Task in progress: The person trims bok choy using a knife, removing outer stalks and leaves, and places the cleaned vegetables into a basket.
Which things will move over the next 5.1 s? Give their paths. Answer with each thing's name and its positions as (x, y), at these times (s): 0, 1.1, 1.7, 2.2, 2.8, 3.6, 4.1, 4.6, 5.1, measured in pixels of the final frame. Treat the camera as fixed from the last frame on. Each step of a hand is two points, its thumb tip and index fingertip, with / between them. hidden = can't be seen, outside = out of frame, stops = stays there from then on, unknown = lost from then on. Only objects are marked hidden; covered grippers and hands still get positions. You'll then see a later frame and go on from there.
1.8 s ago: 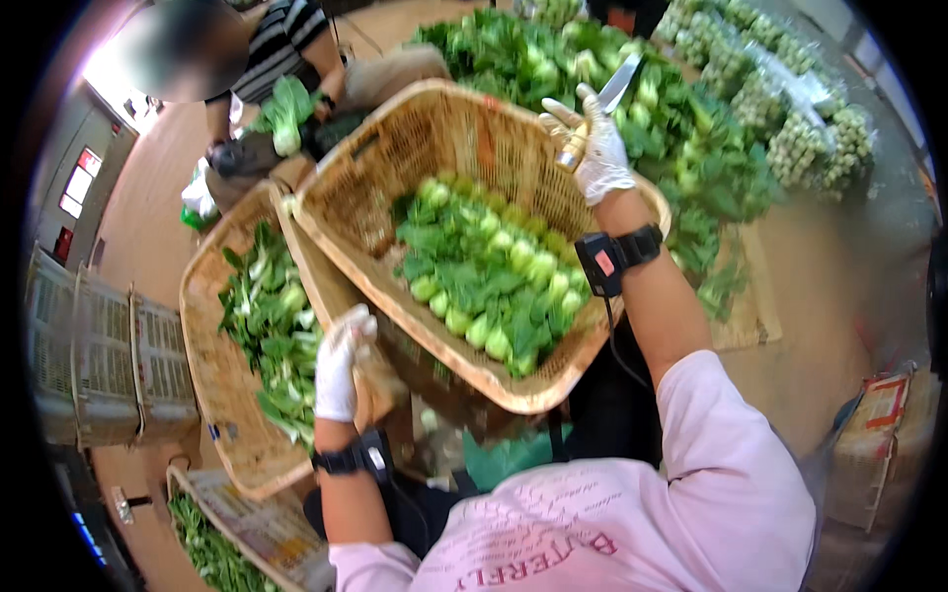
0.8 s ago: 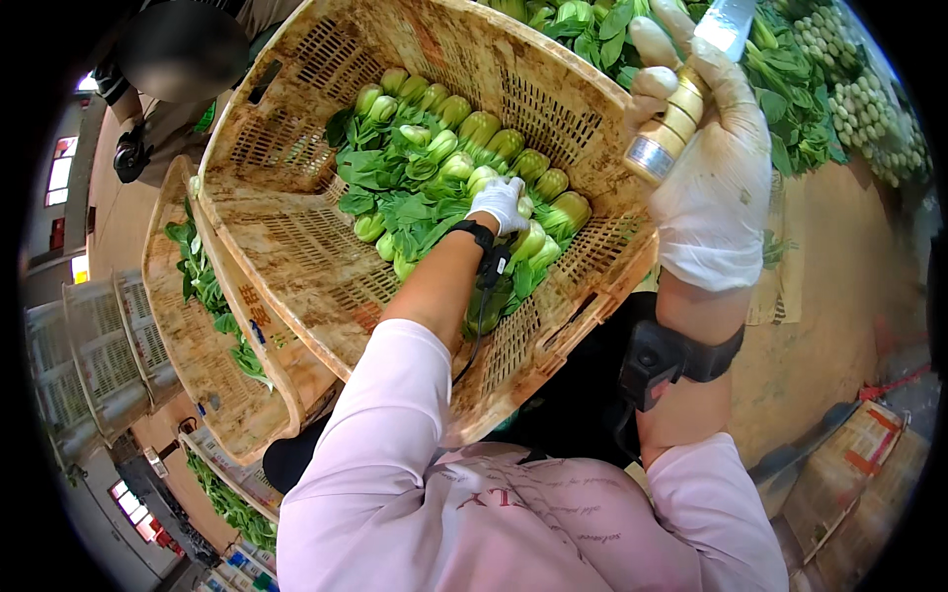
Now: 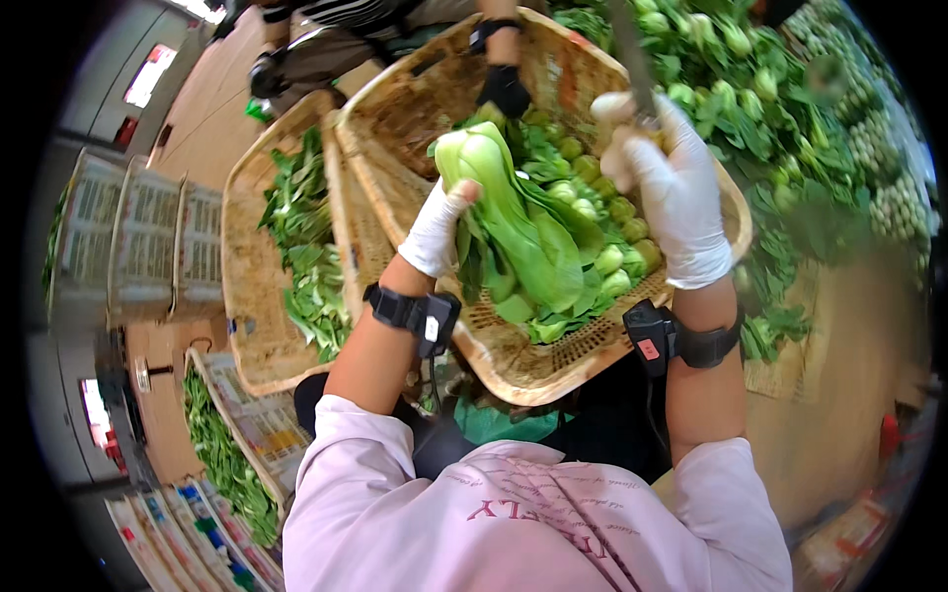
wooden-handled knife: (640, 89) (364, 264) (359, 327) (357, 383) (263, 311) (273, 228) (282, 344) (293, 289) (781, 155)
bok choy head: (511, 215) (278, 357) (301, 331) (268, 349) (333, 360) (331, 366) (330, 364) (325, 330) (697, 121)
left hand: (473, 186)/(484, 156) (276, 375)/(230, 360) (237, 355)/(254, 328) (208, 373)/(219, 353) (279, 350)/(292, 325) (301, 377)/(282, 330) (297, 353)/(287, 328) (324, 351)/(277, 322) (323, 313)/(305, 282)
right hand: (619, 131)/(607, 109) (375, 273)/(376, 265) (360, 276)/(363, 262) (360, 388)/(377, 396) (278, 352)/(272, 314) (286, 259)/(275, 240) (293, 328)/(290, 330) (301, 340)/(294, 289) (761, 132)/(748, 137)

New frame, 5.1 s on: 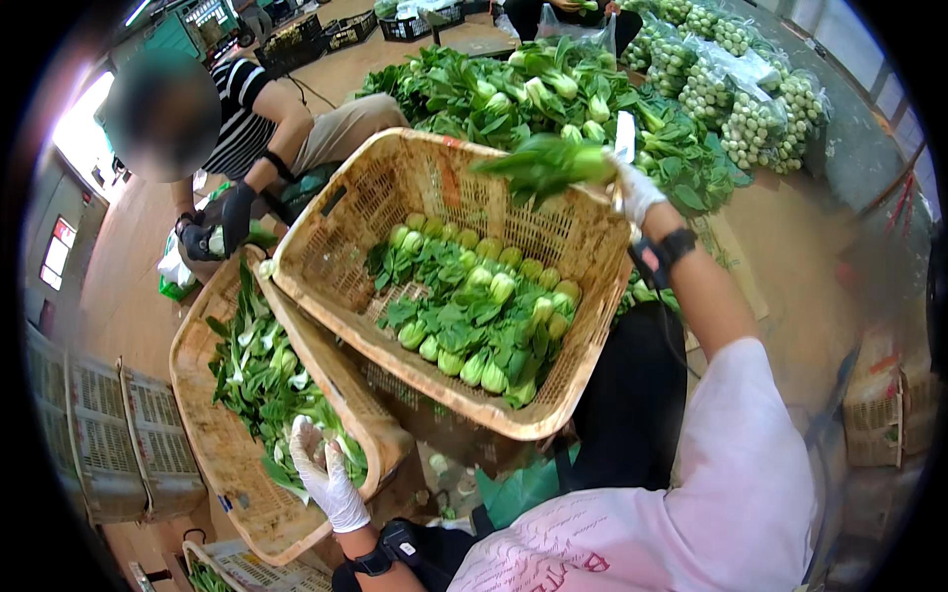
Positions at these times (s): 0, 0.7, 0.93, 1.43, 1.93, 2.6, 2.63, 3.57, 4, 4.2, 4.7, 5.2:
wooden-handled knife: (624, 154) (613, 166) (602, 171) (600, 157) (612, 148) (393, 389) (385, 400) (266, 413) (296, 384) (479, 249) (611, 175) (582, 165)
bok choy head: (536, 323) (536, 323) (540, 324) (528, 318) (520, 298) (379, 388) (371, 394) (276, 528) (323, 465) (467, 336) hidden hidden
bok choy head: (550, 337) (550, 337) (550, 337) (550, 337) (550, 337) (550, 337) (550, 337) (550, 337) (550, 337) (550, 337) (550, 337) (545, 318)
left hand: (331, 442)/(299, 421) (517, 278)/(511, 282) (543, 325)/(525, 322) (517, 281)/(511, 280) (530, 307)/(523, 298) (399, 382)/(365, 371) (392, 388)/(359, 378) (273, 521)/(254, 496) (245, 497)/(240, 467) (259, 484)/(214, 507) (290, 359)/(284, 349) (541, 346)/(531, 345)
right hand: (603, 147)/(595, 157) (616, 138)/(602, 133) (599, 142)/(584, 138) (608, 137)/(594, 130) (614, 140)/(597, 127) (424, 380)/(411, 367) (416, 388)/(403, 376) (286, 449)/(282, 432) (316, 411)/(314, 416) (481, 269)/(465, 275) (601, 159)/(586, 157) (570, 167)/(552, 176)

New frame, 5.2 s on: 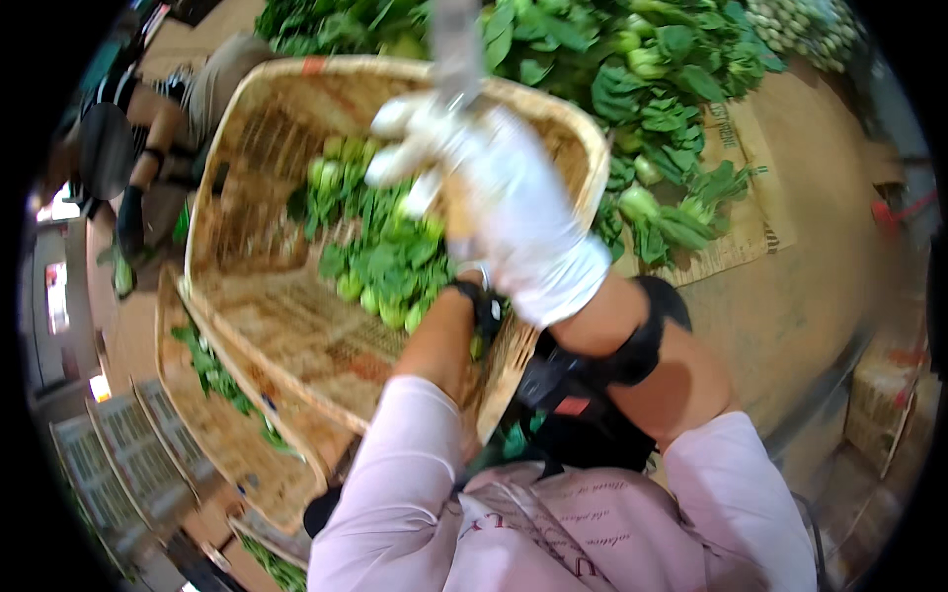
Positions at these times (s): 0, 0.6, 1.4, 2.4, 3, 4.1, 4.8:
wooden-handled knife: (458, 86) (403, 117) (278, 487) (233, 495) (250, 515) (255, 512) (294, 421)
bok choy head: (479, 278) (427, 276) (263, 503) (285, 541) (259, 539) (293, 547) (261, 546)
left hand: (507, 271)/(497, 266) (417, 257)/(414, 207) (283, 480)/(259, 465) (268, 517)/(252, 491) (266, 514)/(245, 508) (287, 523)/(262, 494) (246, 546)/(234, 515)
right hand: (414, 109)/(395, 126) (378, 159)/(370, 159) (286, 473)/(269, 477) (262, 513)/(243, 493) (252, 507)/(240, 510) (266, 523)/(251, 513) (298, 432)/(310, 433)

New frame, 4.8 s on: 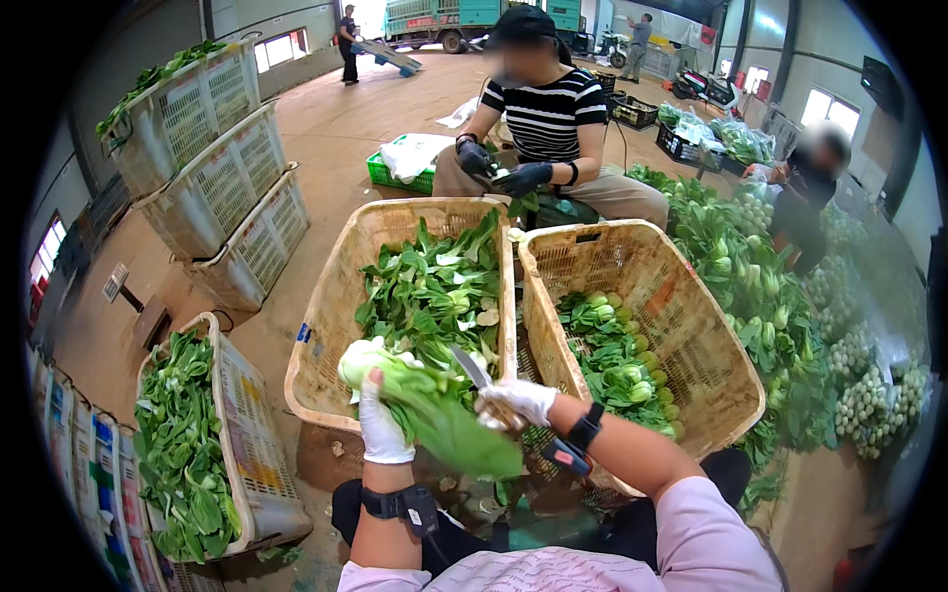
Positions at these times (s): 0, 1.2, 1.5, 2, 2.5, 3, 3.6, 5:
wooden-handled knife: (484, 385) (769, 347) (790, 311) (793, 341) (798, 343) (776, 317) (522, 379) (583, 353)
bok choy head: (415, 397) (743, 364) hidden hidden hidden hidden hidden hidden
bok choy head: hidden (639, 395) (639, 395) (639, 395) (625, 406) (657, 345) (482, 375) (461, 386)
left hand: (373, 373)/(385, 347) (605, 378)/(593, 361) (578, 356)/(575, 353) (668, 372)/(662, 369) (636, 408)/(634, 391) (668, 297)/(666, 291) (510, 389)/(481, 340) (416, 373)/(431, 342)
right hand: (478, 393)/(475, 404) (746, 364)/(739, 359) (780, 302)/(770, 297) (791, 334)/(783, 336) (800, 334)/(793, 335) (762, 316)/(756, 313) (544, 385)/(540, 371) (553, 379)/(561, 366)

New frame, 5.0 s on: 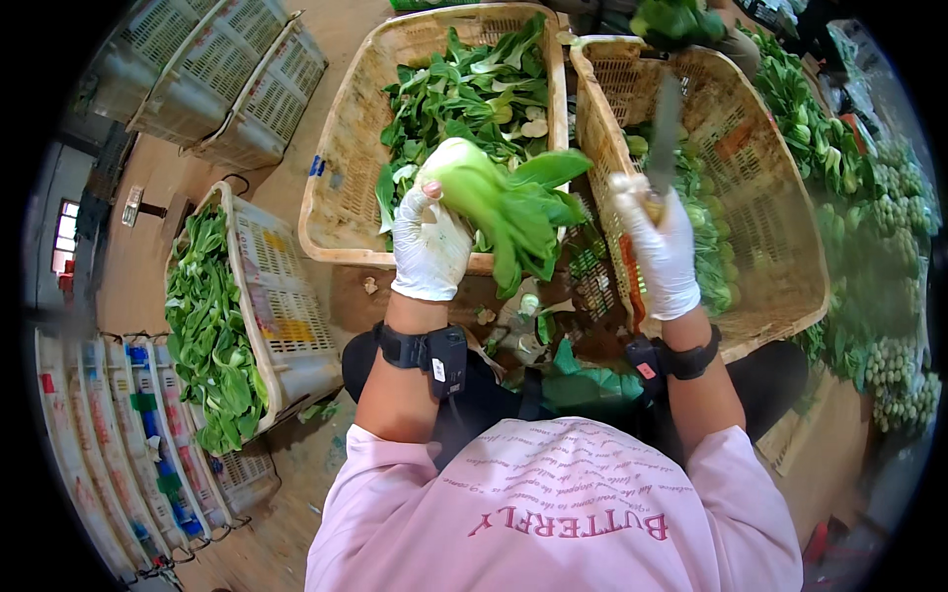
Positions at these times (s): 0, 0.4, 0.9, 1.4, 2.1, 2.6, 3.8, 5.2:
wooden-handled knife: (658, 170) (649, 177) (814, 213) (889, 245) (857, 245) (854, 239) (561, 167) (553, 59)
bok choy head: (496, 200) (612, 217) (706, 233) hidden hidden hidden hidden hidden
bok choy head: hidden hidden hidden (731, 221) (694, 216) (742, 210) (453, 224) (429, 219)
left hand: (433, 183)/(456, 145) (538, 215)/(541, 187) (567, 256)/(570, 248) (600, 220)/(603, 214) (699, 210)/(688, 189) (734, 190)/(733, 181) (496, 237)/(450, 188) (372, 193)/(437, 146)
right hand: (618, 197)/(628, 183) (638, 200)/(608, 173) (723, 224)/(693, 185) (892, 229)/(880, 218) (857, 237)/(850, 235) (856, 233)/(847, 222) (579, 183)/(580, 176) (536, 85)/(538, 68)

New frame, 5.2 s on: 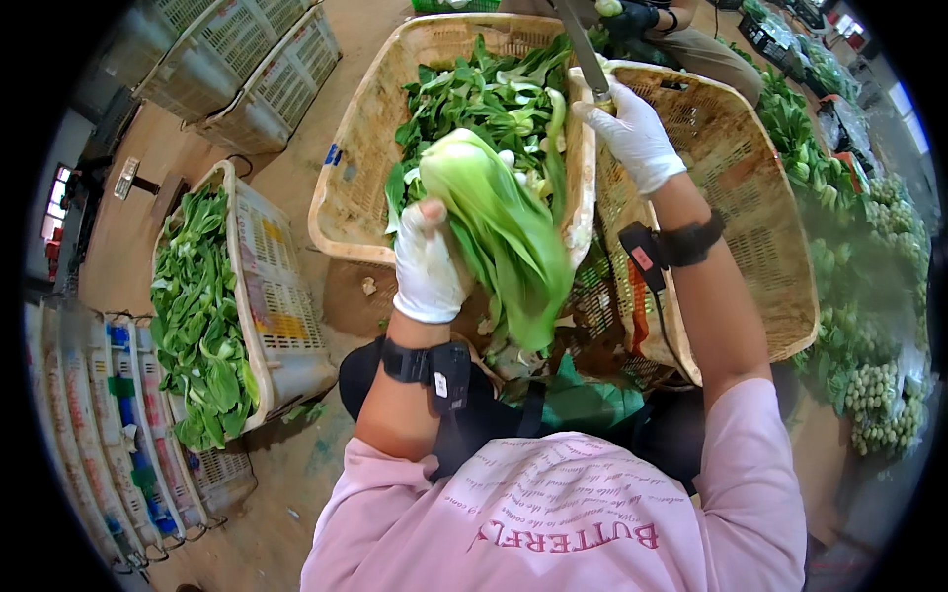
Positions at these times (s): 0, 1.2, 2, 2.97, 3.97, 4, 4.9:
wooden-handled knife: (595, 81) (623, 185) (790, 257) (831, 286) (770, 224) (763, 223) (519, 228)
bok choy head: (496, 222) (556, 235) (769, 274) hidden hidden hidden hidden
bok choy head: hidden hidden hidden (594, 226) (739, 207) (731, 210) (500, 240)
left hand: (426, 188)/(482, 150) (548, 221)/(509, 162) (623, 194)/(602, 176) (587, 232)/(574, 218) (716, 265)/(743, 214) (706, 265)/(743, 214) (531, 242)/(491, 212)
right hand: (578, 104)/(579, 87) (607, 204)/(587, 213) (775, 261)/(762, 255) (832, 274)/(818, 264) (754, 227)/(743, 233) (749, 230)/(736, 234) (539, 233)/(551, 221)

